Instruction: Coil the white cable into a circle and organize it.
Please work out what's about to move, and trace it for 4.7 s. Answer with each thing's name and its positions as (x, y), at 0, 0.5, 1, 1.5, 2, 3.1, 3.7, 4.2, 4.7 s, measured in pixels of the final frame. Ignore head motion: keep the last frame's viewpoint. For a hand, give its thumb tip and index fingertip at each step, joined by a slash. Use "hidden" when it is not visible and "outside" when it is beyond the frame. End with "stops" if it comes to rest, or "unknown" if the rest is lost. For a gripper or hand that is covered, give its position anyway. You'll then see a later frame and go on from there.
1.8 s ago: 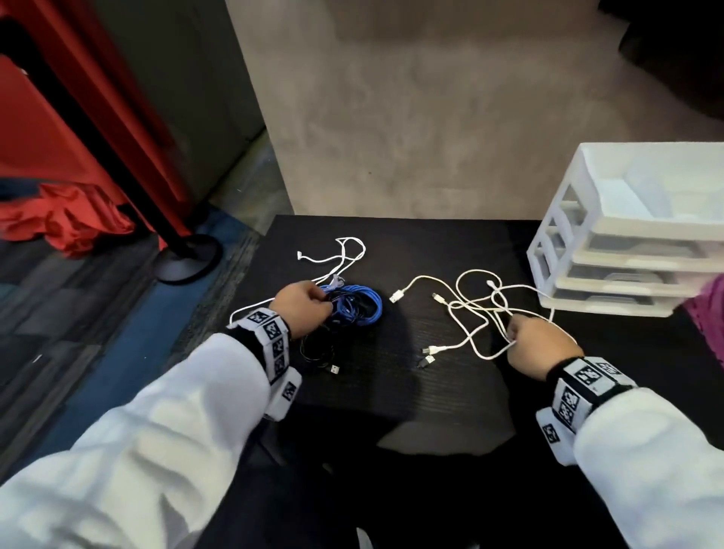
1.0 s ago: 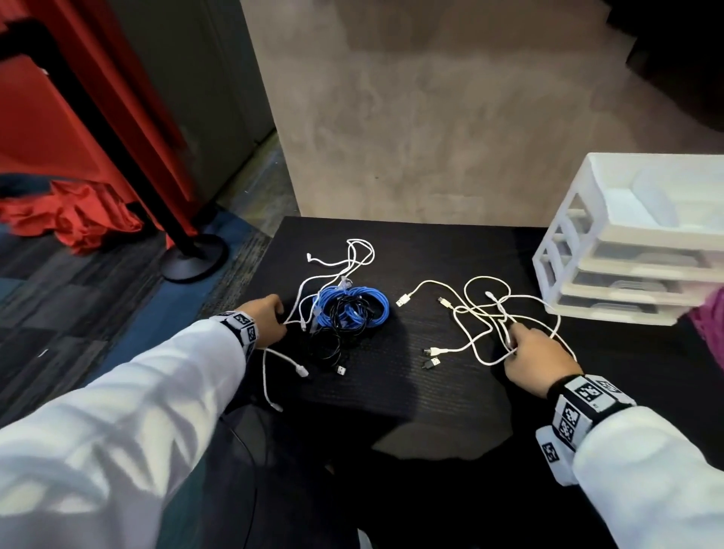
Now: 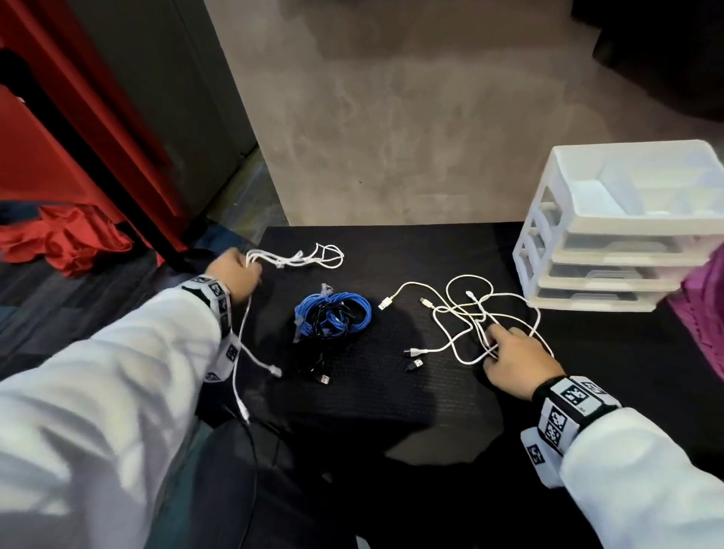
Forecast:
white USB cable: (269, 263) (418, 170) (461, 324) (461, 324) (456, 327) (463, 322) (432, 320) (383, 239) (401, 176)
thin white cable: (292, 260) (461, 170) (536, 322) stops
coiled blue cable: (333, 312) (342, 310) (353, 307) (314, 308) (281, 324) stops
coiled black cable: (318, 345) (316, 346) (315, 347) (313, 347) (277, 333) (298, 344) (278, 371) stops
left hand: (257, 261)/(247, 267) (400, 143)/(390, 154) (385, 324)/(366, 278) (328, 330)/(313, 307) (365, 320)/(359, 312) (307, 352)/(296, 350) (400, 310)/(412, 329) (272, 232)/(284, 239) (312, 264)/(324, 276)
right hand: (487, 361)/(487, 349) (506, 318)/(510, 302) (517, 335)/(522, 315) (484, 349)/(491, 331) (442, 401)/(445, 399) (446, 383)/(454, 386) (423, 348)/(425, 334) (479, 270)/(479, 285) (474, 198)/(462, 217)

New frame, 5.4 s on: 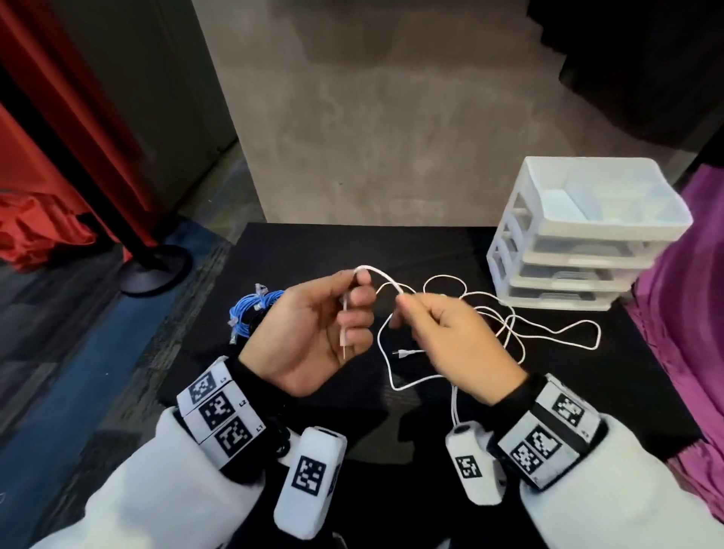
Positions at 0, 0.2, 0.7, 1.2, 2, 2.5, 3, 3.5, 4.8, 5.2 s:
white USB cable: (390, 289) (369, 336) (412, 337) (416, 349) (411, 358) (399, 366) (363, 339) (406, 358) (399, 365) (365, 330)
left hand: (357, 274)/(366, 279) (354, 272)/(361, 281) (395, 328)/(420, 329) (407, 326)/(409, 338) (397, 336)/(394, 356) (387, 330)/(396, 341) (342, 290)/(357, 301) (400, 333)/(406, 358) (383, 328)/(393, 354) (333, 289)/(343, 311)
right hand: (397, 300)/(395, 332) (372, 376)/(386, 394) (418, 315)/(426, 328) (414, 310)/(424, 322) (397, 324)/(408, 335) (404, 322)/(399, 330) (381, 372)/(385, 377) (412, 331)/(435, 337) (412, 340)/(407, 338) (404, 362)/(406, 379)

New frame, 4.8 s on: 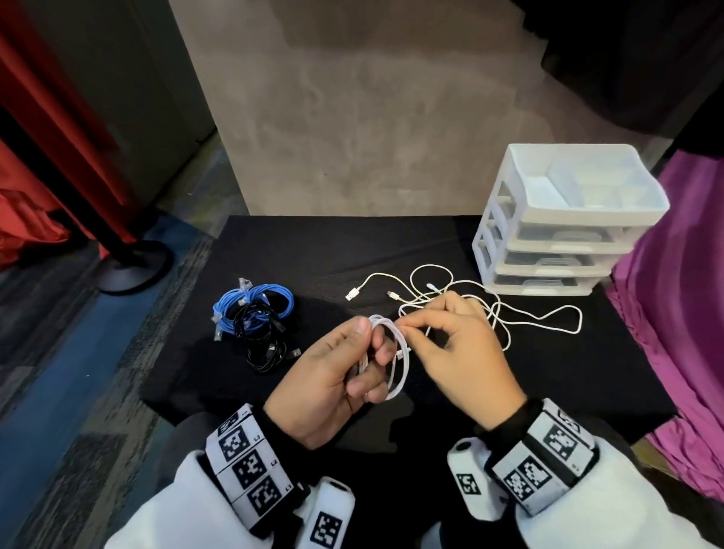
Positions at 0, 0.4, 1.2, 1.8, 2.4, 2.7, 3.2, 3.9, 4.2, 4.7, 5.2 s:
white USB cable: (387, 355) (350, 326) (370, 333) (378, 327) (386, 333) (355, 321) (384, 316) (396, 366) (398, 372) (396, 347) (395, 352)
left hand: (370, 319)/(380, 345) (317, 282)/(329, 304) (347, 305)/(370, 326) (354, 303)/(368, 321) (367, 305)/(375, 317) (334, 292)/(346, 307) (356, 292)/(375, 302) (377, 308)/(390, 341) (375, 310)/(399, 346) (375, 316)/(380, 325) (386, 325)/(397, 341)
right hand: (399, 331)/(395, 328) (391, 353)/(394, 369) (383, 333)/(389, 304) (392, 335)/(386, 308) (397, 347)/(393, 321) (433, 341)/(427, 335) (418, 305)/(418, 299) (381, 341)/(381, 330) (404, 304)/(411, 305) (392, 354)/(387, 332) (390, 339)/(396, 324)

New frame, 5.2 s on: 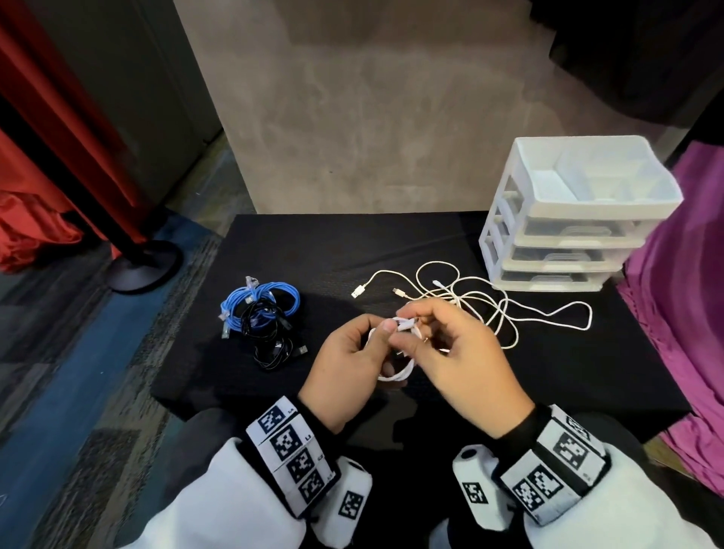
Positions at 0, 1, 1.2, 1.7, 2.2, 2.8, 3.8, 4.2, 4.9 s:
white USB cable: (396, 349) (317, 339) (272, 335) (283, 345) (270, 349) stops
white USB cable: (475, 309) (475, 309) (475, 309) (444, 313) (442, 313) (389, 282) (426, 192) (408, 205) (320, 260)
left hand: (391, 322)/(402, 338) (315, 329)/(317, 330) (275, 325)/(273, 325) (278, 325)/(270, 321) (401, 346)/(403, 339) (307, 280)/(330, 284) (347, 315)/(356, 342) (331, 327)/(344, 335) (279, 288)/(300, 300)
right hand: (394, 336)/(401, 321) (412, 320)/(402, 321) (438, 320)/(429, 322) (435, 343)/(426, 338) (402, 355)/(400, 355) (440, 288)/(433, 291) (480, 95)/(484, 114) (480, 130)/(474, 125) (400, 262)/(413, 299)

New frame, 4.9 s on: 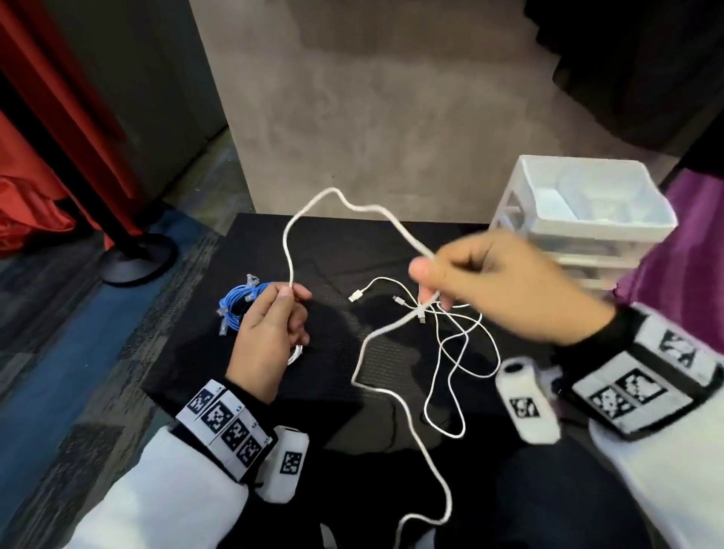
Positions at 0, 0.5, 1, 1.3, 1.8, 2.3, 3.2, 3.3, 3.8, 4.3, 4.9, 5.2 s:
white USB cable: (390, 260) (412, 296) (423, 269) (434, 293) (367, 384) (434, 369) (419, 375) (418, 373) (427, 377) (425, 385) (385, 351) (379, 387)
thin white cable: (457, 362) (457, 362) (455, 291) (468, 294) stops
left hand: (285, 288)/(307, 300) (328, 286)/(349, 305) (328, 300)/(348, 316) (347, 308)/(360, 327) (333, 298)/(347, 318) (401, 353)/(424, 372) (392, 364)/(400, 367) (391, 362)/(399, 365) (404, 385)/(406, 379) (397, 348)/(412, 368) (351, 311)/(365, 323) (359, 318)/(369, 338)
right hand: (412, 269)/(422, 305) (430, 337)/(429, 364) (445, 294)/(436, 310) (448, 334)/(445, 311) (376, 430)/(377, 443) (426, 328)/(426, 349) (420, 337)/(418, 360) (425, 336)/(422, 357) (419, 341)/(414, 354) (418, 343)/(416, 364) (390, 382)/(383, 413) (384, 410)/(398, 434)

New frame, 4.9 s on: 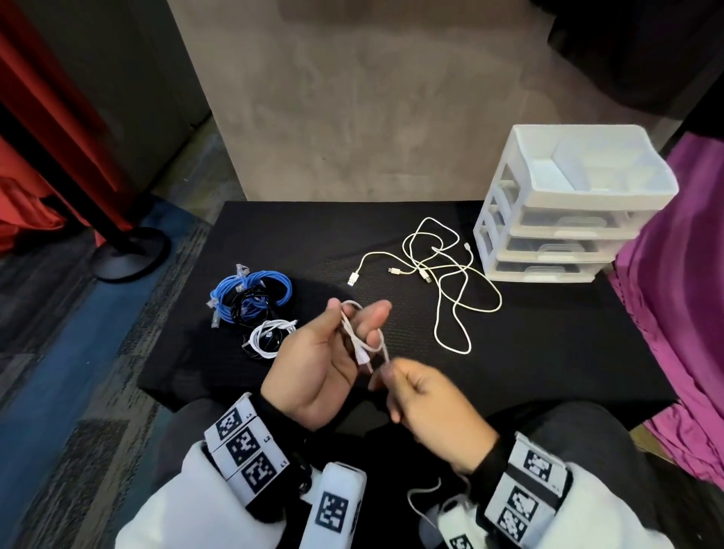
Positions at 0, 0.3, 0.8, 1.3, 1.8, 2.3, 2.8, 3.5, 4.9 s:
white USB cable: (366, 340) (361, 377) (392, 362) (362, 358) (378, 346) (333, 292) (389, 334) (390, 358) (388, 358)
left hand: (339, 297)/(353, 310) (348, 305)/(359, 325) (383, 335)/(391, 365) (362, 319)/(363, 334) (357, 308)/(366, 333) (321, 284)/(338, 300) (362, 301)/(368, 324) (391, 348)/(389, 369) (366, 321)/(380, 350)
right hand: (383, 368)/(377, 399) (376, 397)/(392, 420) (414, 320)/(415, 333) (378, 397)/(390, 411) (412, 340)/(394, 345) (374, 427)/(365, 445) (404, 322)/(390, 310) (401, 370)/(392, 375) (401, 374)/(400, 361)

